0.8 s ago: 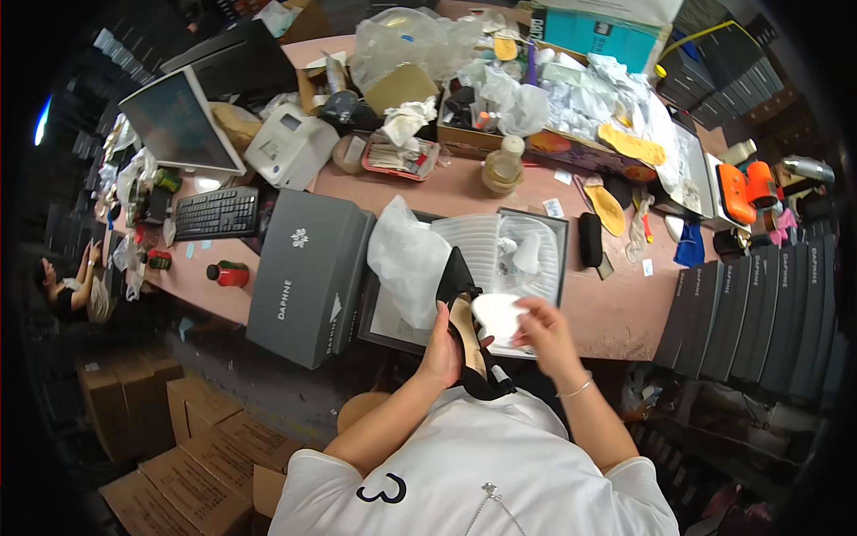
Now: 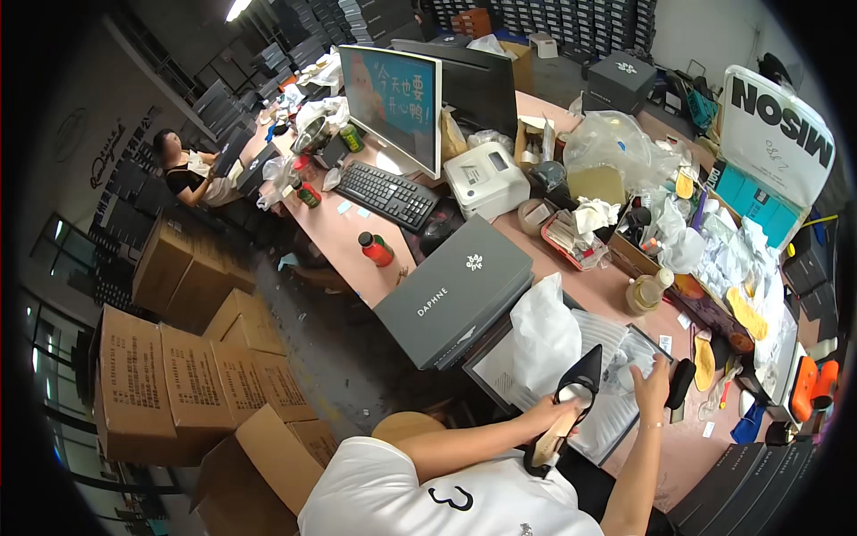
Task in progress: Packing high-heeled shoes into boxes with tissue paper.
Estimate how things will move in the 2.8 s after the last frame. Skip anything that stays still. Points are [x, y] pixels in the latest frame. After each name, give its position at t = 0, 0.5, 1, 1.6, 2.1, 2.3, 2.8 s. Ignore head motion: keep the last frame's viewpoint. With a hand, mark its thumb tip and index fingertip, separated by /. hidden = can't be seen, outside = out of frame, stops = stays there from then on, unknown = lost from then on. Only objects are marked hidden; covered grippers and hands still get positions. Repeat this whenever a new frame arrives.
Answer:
black pointed high-heeled shoe: [564, 409] [571, 405] [555, 405] [543, 399] [555, 391] [563, 399] [565, 413]
white toe insert: [576, 394] [581, 389] [568, 385] [553, 378] [564, 371] [571, 374] [574, 389]
white tissue paper wad: [641, 356] [587, 411] [561, 394] [559, 384] [570, 377] hidden hidden
crumpled grayish-white tissue wad: [621, 359] [621, 359] [621, 359] [613, 361] [595, 382] [573, 384] [572, 398]
left hand: [578, 399]/[579, 408] [574, 382]/[586, 402] [557, 385]/[568, 406] [551, 381]/[555, 400] [552, 367]/[567, 389] [559, 377]/[576, 392] [575, 408]/[572, 432]
right hand: [637, 366]/[650, 362] [599, 405]/[608, 400] [605, 385]/[621, 353] [610, 375]/[622, 357] [592, 401]/[603, 383] [564, 402]/[575, 389] [571, 398]/[599, 368]

